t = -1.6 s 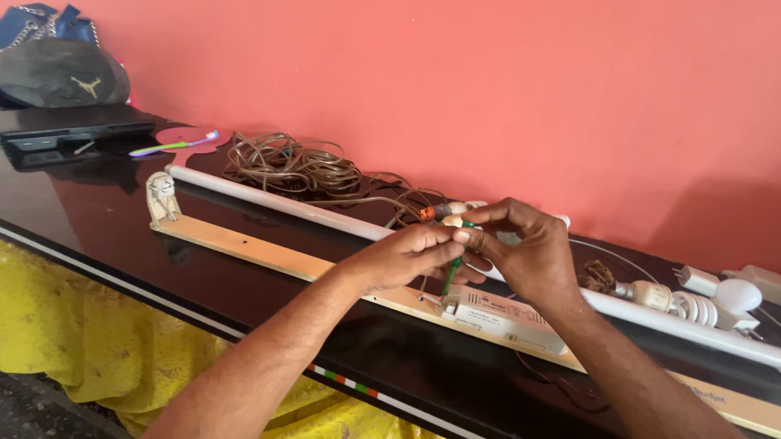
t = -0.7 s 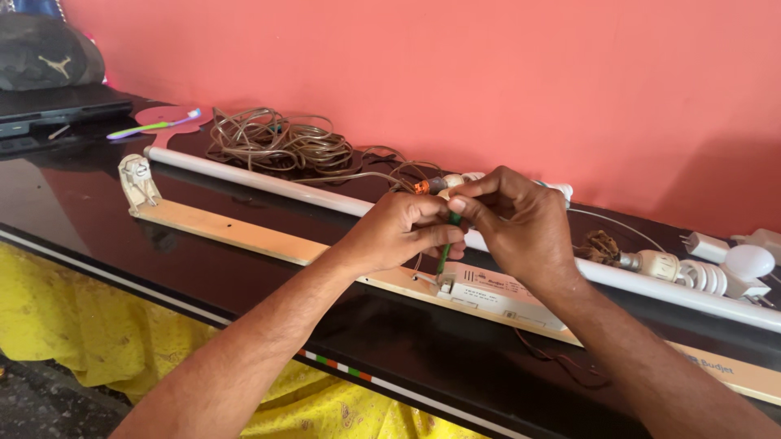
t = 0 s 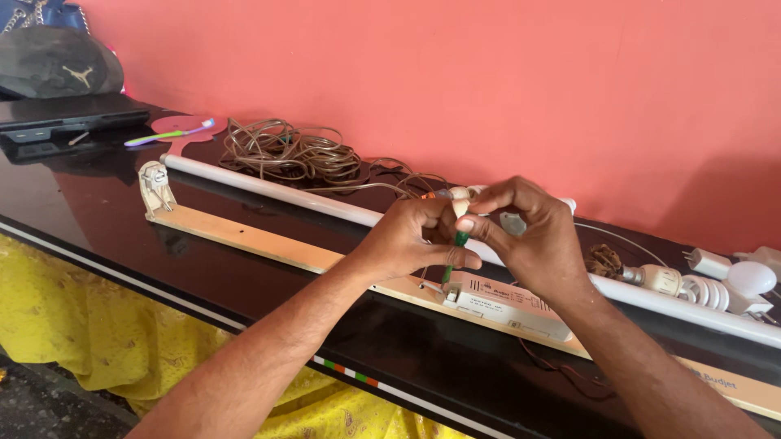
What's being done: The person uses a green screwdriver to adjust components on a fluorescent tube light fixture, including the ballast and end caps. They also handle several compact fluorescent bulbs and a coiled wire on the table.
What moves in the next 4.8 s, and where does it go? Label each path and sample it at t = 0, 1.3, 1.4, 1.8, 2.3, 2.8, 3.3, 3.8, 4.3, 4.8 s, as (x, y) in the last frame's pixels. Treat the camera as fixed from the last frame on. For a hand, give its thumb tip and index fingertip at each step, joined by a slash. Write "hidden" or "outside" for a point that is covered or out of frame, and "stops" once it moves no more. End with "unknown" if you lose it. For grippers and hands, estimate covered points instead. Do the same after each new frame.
left hand: (473, 263)/(459, 240) (466, 247)/(461, 241) (465, 247)/(460, 241) (467, 246)/(464, 231) (463, 236)/(466, 234) (465, 238)/(469, 239) (468, 250)/(472, 252) (465, 260)/(467, 249) (463, 244)/(478, 217) (472, 257)/(463, 236)

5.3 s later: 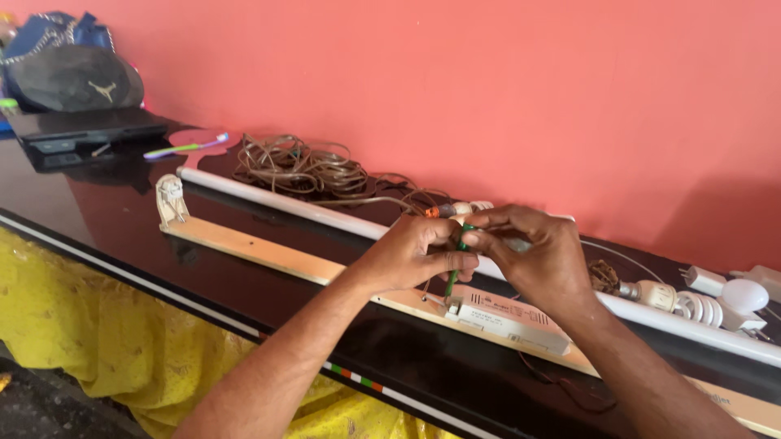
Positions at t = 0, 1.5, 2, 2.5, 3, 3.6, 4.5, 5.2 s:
green screwdriver: (459, 256) (455, 278) (456, 278) (466, 264) (507, 212) (565, 256) (746, 388) (736, 378)
cream tube light fixture with ballast: (530, 337) (543, 357) (549, 358) (552, 354) (552, 354) (552, 352) (552, 335) (548, 338)
left hand: (476, 262)/(477, 254) (467, 215)/(454, 248) (467, 216)/(453, 248) (467, 202)/(471, 229) (497, 204)/(485, 178) (552, 354)/(529, 299) (513, 314)/(504, 290) (523, 325)/(517, 287)
right hand: (472, 239)/(473, 224) (464, 353)/(500, 324) (466, 355)/(497, 322) (464, 309)/(483, 277) (513, 223)/(529, 230) (550, 245)/(551, 238) (716, 362)/(702, 352) (696, 359)/(689, 354)

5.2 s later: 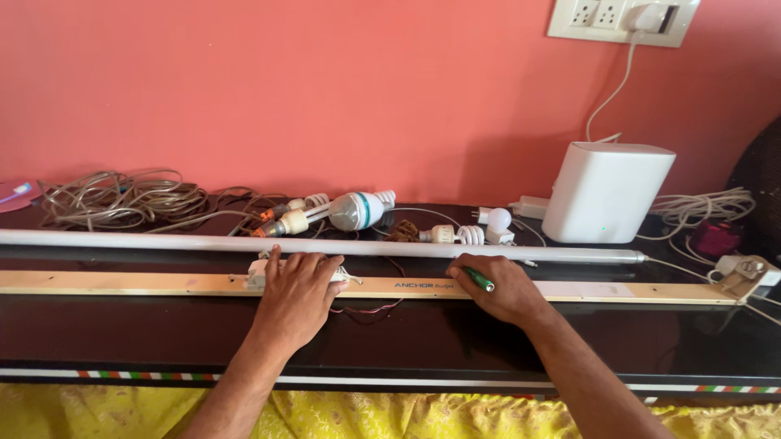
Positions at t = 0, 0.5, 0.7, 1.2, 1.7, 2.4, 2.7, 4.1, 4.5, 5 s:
green screwdriver: (477, 278) (479, 280) (479, 278) (476, 278) (478, 269) (511, 258) (524, 249) (722, 276) (705, 281) (729, 269)
cream tube light fixture with ballast: (354, 288) (345, 289) (337, 288) (320, 287) (299, 293) (320, 294) (322, 285) (418, 291) stops
left hand: (343, 285)/(337, 258) (329, 286)/(323, 258) (322, 283)/(316, 258) (291, 281)/(299, 264) (435, 301)/(415, 274) (484, 319)/(458, 288) (528, 309)/(506, 280) (555, 295)/(572, 284) (551, 291)/(568, 284) (547, 295)/(559, 287)
right hand: (454, 273)/(454, 271) (455, 275)/(455, 273) (455, 274)/(455, 271) (451, 273)/(453, 270) (456, 260)/(465, 257) (497, 240)/(505, 236) (509, 228)/(515, 225) (686, 269)/(698, 242) (677, 269)/(677, 242) (696, 260)/(690, 244)

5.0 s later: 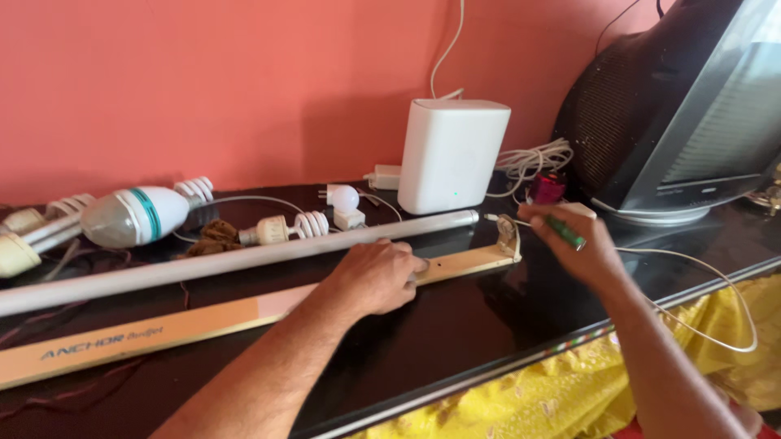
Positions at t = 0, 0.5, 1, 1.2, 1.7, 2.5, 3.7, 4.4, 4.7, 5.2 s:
green screwdriver: (560, 228) (549, 249) (534, 257) (527, 263) (555, 247) (561, 234) (541, 229) (552, 230) (548, 227) (596, 241)
cream tube light fixture with ballast: (244, 313) (249, 314) (247, 312) (247, 313) (250, 317) (255, 318) (259, 316) (256, 313) (262, 310) (264, 311)
right hand: (534, 223)/(528, 207) (527, 232)/(524, 221) (519, 248)/(511, 236) (508, 253)/(503, 244) (534, 231)/(527, 221) (546, 222)/(536, 221) (532, 229)/(540, 219) (526, 215)/(543, 214) (522, 217)/(540, 219) (561, 220)/(561, 220)

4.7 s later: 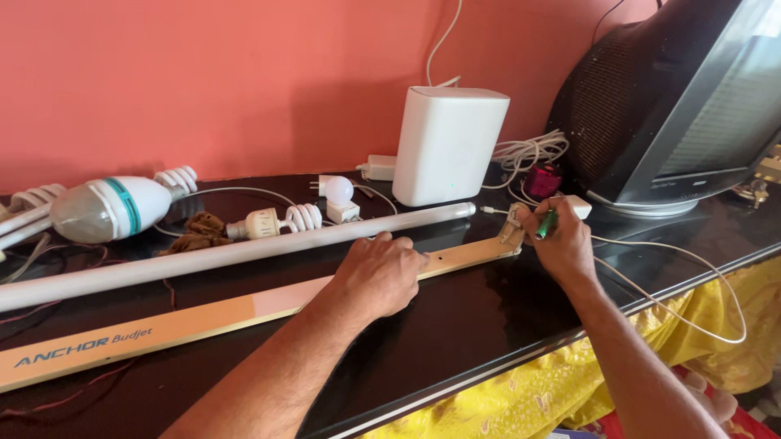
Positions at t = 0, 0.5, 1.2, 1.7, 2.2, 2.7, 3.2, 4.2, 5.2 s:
green screwdriver: (547, 223) (597, 240) (536, 260) (531, 252) (531, 240) (527, 233) (543, 236) (540, 244) (524, 217)
cream tube light fixture with ballast: (244, 310) (244, 312) (236, 310) (234, 311) (233, 309) (233, 308) (233, 311) (216, 318) (245, 309)
left hand: (409, 276)/(417, 264) (404, 275)/(416, 270) (402, 277)/(410, 270) (399, 275)/(409, 270) (402, 282)/(409, 270) (401, 279)/(410, 269) (407, 279)/(416, 266) (385, 298)/(387, 270) (402, 272)/(420, 264)
right hand: (520, 213)/(538, 215) (561, 216)/(561, 217) (526, 253)/(535, 250) (534, 262)/(537, 246) (533, 243)/(535, 237) (527, 237)/(533, 233) (533, 235)/(537, 225) (537, 241)/(547, 235) (510, 219)/(525, 209)

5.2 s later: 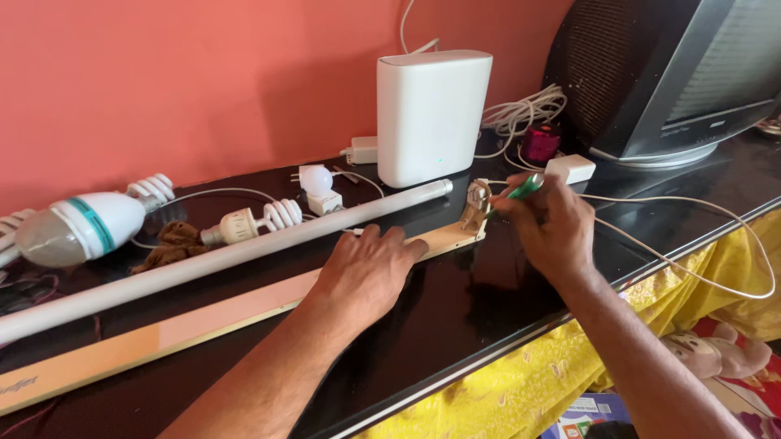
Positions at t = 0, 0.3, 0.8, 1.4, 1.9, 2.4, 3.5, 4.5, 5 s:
green screwdriver: (517, 193) (484, 211) (512, 195) (505, 201) (525, 186) (483, 249) (465, 259) (454, 162) (441, 181)
cream tube light fixture with ballast: (214, 321) (204, 319) (193, 317) (188, 319) (189, 319) (184, 324) (171, 333) (161, 330) (157, 328)
left hand: (388, 264)/(408, 253) (389, 267)/(407, 254) (394, 264)/(383, 254) (398, 269)/(385, 259) (452, 267)/(441, 265) (393, 264)/(407, 261) (394, 271)/(412, 261) (392, 270)/(405, 263) (390, 267)/(402, 262)
right hand: (502, 196)/(519, 184) (478, 218)/(485, 201) (517, 182)/(518, 169) (502, 196)/(507, 183) (522, 182)/(530, 171) (483, 241)/(469, 231) (475, 267)/(449, 249) (447, 166)/(440, 135) (431, 190)/(421, 161)

